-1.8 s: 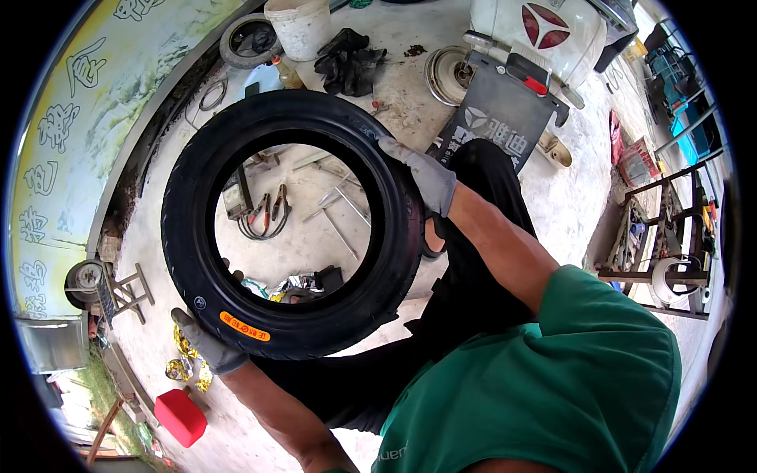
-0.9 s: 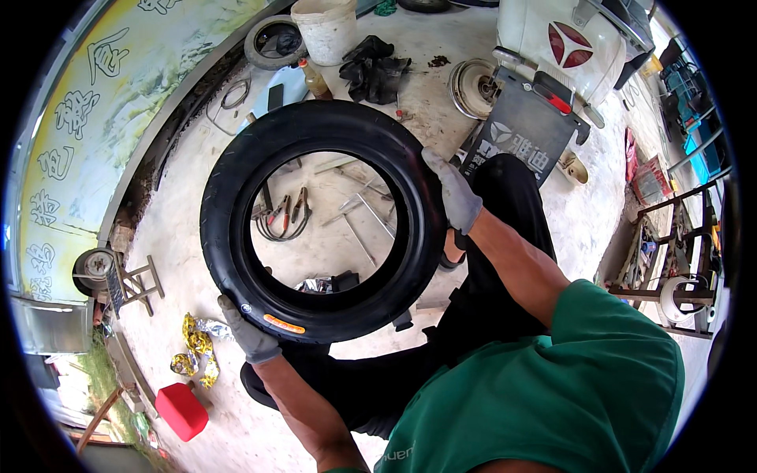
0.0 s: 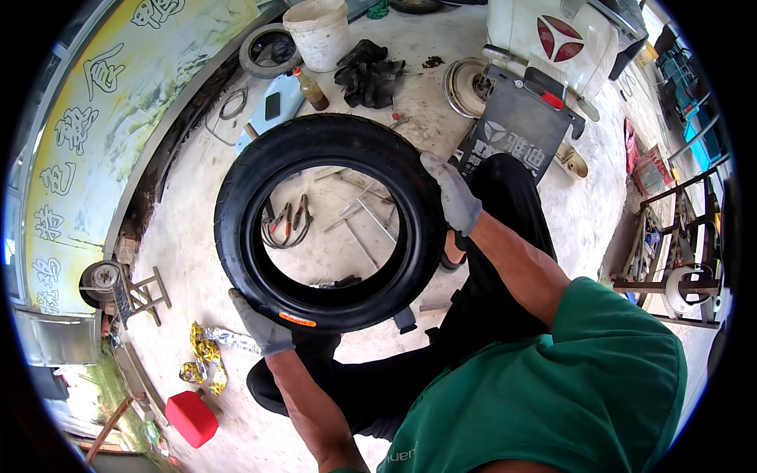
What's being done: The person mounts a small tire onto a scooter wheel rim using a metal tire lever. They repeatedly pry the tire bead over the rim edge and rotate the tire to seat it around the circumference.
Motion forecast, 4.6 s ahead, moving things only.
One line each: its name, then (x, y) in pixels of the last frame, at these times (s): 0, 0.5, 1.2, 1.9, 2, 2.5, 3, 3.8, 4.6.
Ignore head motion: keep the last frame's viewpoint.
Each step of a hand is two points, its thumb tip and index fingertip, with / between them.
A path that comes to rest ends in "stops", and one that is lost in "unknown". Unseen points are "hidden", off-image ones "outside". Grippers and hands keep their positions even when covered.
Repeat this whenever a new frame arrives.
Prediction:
black rubber scooter tire: (330, 223) (332, 224) (335, 226) (335, 229) (335, 229) (323, 222) (354, 282) (362, 251) (357, 250)
right hand: (429, 163)/(413, 154) (425, 165)/(409, 156) (422, 163)/(408, 158) (421, 163)/(408, 160) (420, 162)/(407, 159) (437, 152)/(409, 151) (435, 168)/(414, 163) (438, 144)/(417, 141) (451, 145)/(428, 136)

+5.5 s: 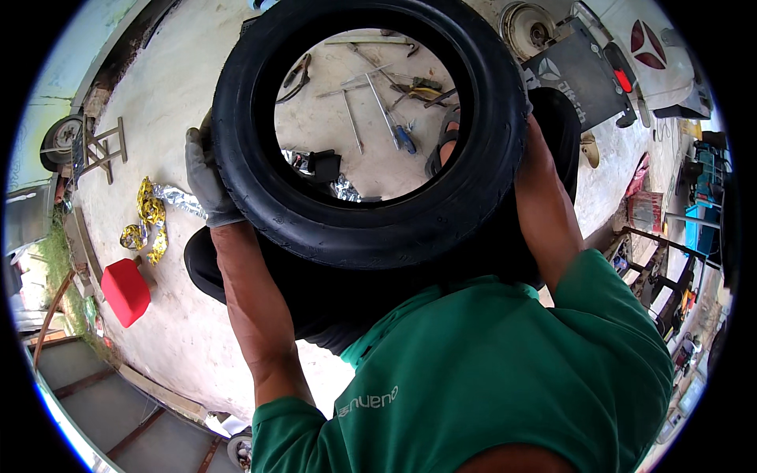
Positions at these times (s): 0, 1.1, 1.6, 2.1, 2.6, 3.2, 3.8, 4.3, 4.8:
black rubber scooter tire: (369, 122) (368, 113) (365, 112) (371, 134) (341, 107) (346, 106) (344, 105) (339, 103) (345, 111)
left hand: (189, 136)/(218, 109) (189, 141)/(213, 116) (186, 143)/(209, 118) (185, 143)/(214, 115) (196, 134)/(225, 117) (197, 134)/(236, 124) (187, 137)/(231, 127) (176, 141)/(219, 130) (194, 141)/(213, 145)
right hand: (507, 59)/(490, 44) (485, 45)/(462, 33) (485, 52)/(467, 35) (493, 40)/(466, 29) (460, 54)/(438, 65) (468, 50)/(454, 60) (471, 50)/(454, 58) (465, 48)/(442, 52) (467, 47)/(447, 48)

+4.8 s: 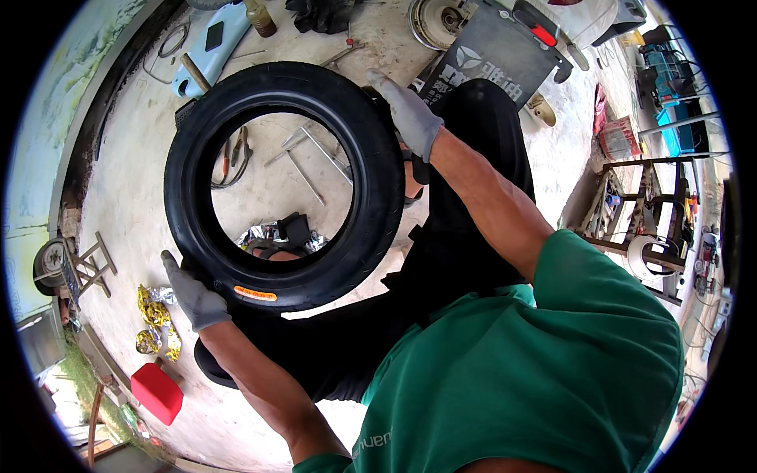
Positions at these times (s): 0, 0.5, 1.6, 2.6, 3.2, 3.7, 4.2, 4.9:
black rubber scooter tire: (284, 187) (284, 181) (282, 177) (261, 164) (287, 197) (316, 202) stops
left hand: (165, 258)/(184, 252) (171, 254)/(191, 247) (185, 248)/(199, 231) (166, 264)/(173, 240) (143, 271)/(136, 257) unknown
right hand: (374, 75)/(358, 82) (373, 76)/(357, 79) (342, 76)/(329, 81) (368, 63)/(344, 68) (380, 101)/(325, 120) (305, 168)/(286, 187) (304, 177)/(297, 185) (346, 77)/(302, 90)

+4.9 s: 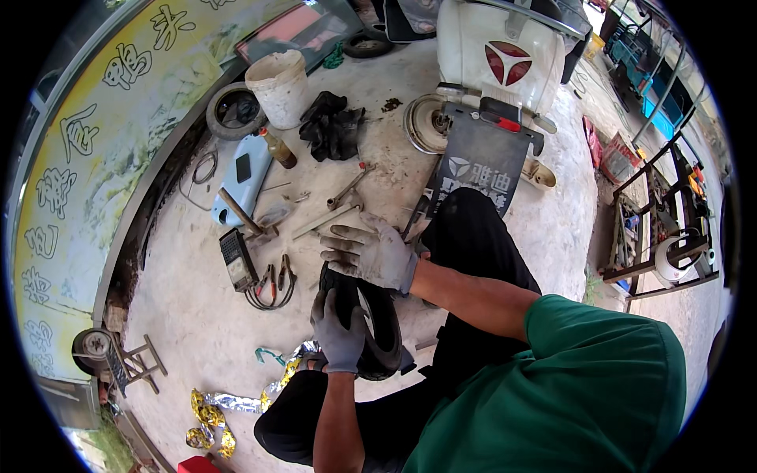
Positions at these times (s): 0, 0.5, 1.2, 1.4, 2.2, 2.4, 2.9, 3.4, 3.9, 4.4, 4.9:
left hand: (357, 310)/(330, 291) (352, 307)/(325, 291) (352, 305)/(327, 299) (351, 305)/(328, 298) (357, 300)/(330, 295) (357, 299)/(328, 294) (354, 302)/(326, 299) (348, 304)/(324, 299) (348, 305)/(322, 300) (335, 304)/(317, 301) (337, 303)/(319, 300)
right hand: (365, 215)/(332, 230) (360, 219)/(329, 234) (356, 226)/(323, 243) (356, 230)/(324, 245) (301, 284)/(292, 263) (214, 326)/(177, 268) (242, 312)/(202, 210) (163, 388)/(152, 309) (330, 209)/(316, 231) (348, 208)/(334, 225) (360, 190)/(345, 205)

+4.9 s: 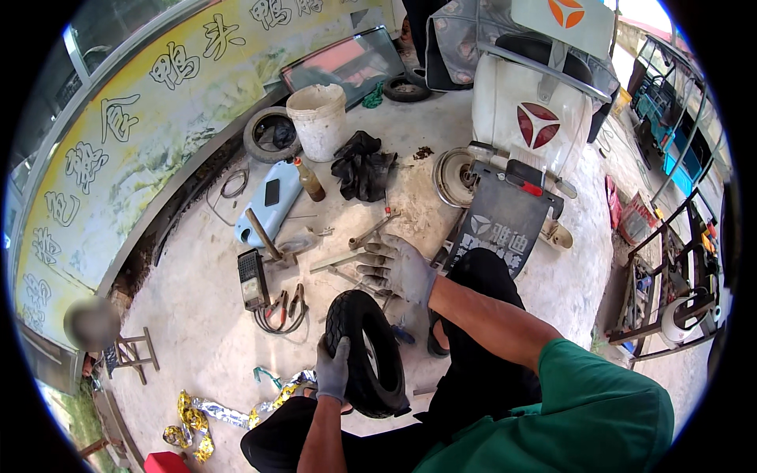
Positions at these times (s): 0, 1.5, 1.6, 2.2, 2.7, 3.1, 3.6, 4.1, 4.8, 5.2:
black rubber scooter tire: (367, 354) (367, 354) (367, 354) (367, 353) (367, 355) (363, 344) (336, 316) (325, 308) (323, 349) (322, 347)
left hand: (344, 339)/(327, 333) (343, 336)/(325, 332) (343, 336)/(325, 332) (341, 336)/(327, 332) (334, 337)/(337, 336) (349, 318)/(337, 314) (343, 318)/(295, 301) (308, 304)/(270, 291) (276, 373)/(280, 371) (276, 368)/(280, 366)
right hand: (384, 236)/(367, 248) (408, 219)/(387, 224) (408, 218)/(387, 223) (408, 220)/(385, 223) (391, 235)/(372, 241) (399, 253)/(375, 261) (386, 282)/(371, 292) (358, 335)/(345, 347) (425, 280)/(403, 303) (436, 270)/(409, 286)

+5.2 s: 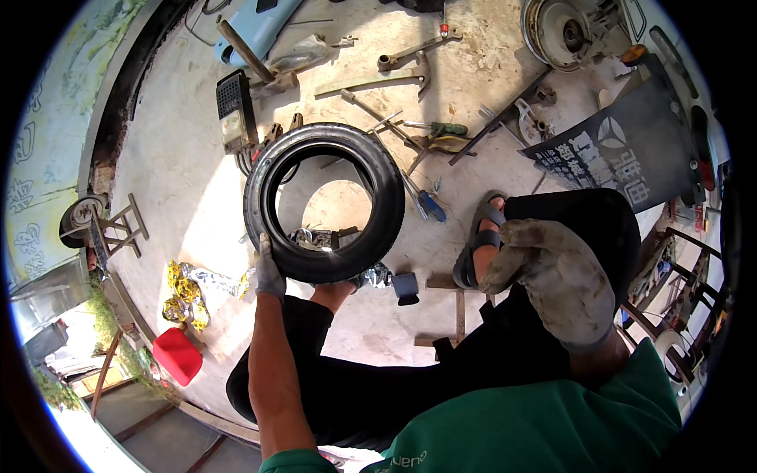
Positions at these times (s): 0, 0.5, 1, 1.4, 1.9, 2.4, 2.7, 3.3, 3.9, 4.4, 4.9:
black rubber scooter tire: (324, 202) (323, 201) (323, 201) (327, 200) (354, 201) (366, 201) (370, 198) (353, 177) (307, 217) (321, 208) (325, 194)
left hand: (263, 237)/(270, 229) (259, 232)/(268, 224) (258, 231)/(266, 222) (262, 228)/(277, 223) (294, 242)/(316, 232) (323, 244)/(352, 227) (339, 245)/(360, 232) (295, 233)/(297, 221) (166, 317)/(196, 259) (176, 296)/(203, 245) (176, 285)/(207, 235)
right hand: (581, 258)/(503, 230) (581, 267)/(504, 238) (592, 273)/(512, 241) (573, 261)/(509, 238) (478, 244)/(448, 232) (426, 204)/(438, 208) (423, 185)/(429, 198) (424, 177)/(427, 168) (519, 204)/(501, 122) (574, 164)/(532, 127) (572, 152)/(517, 109)

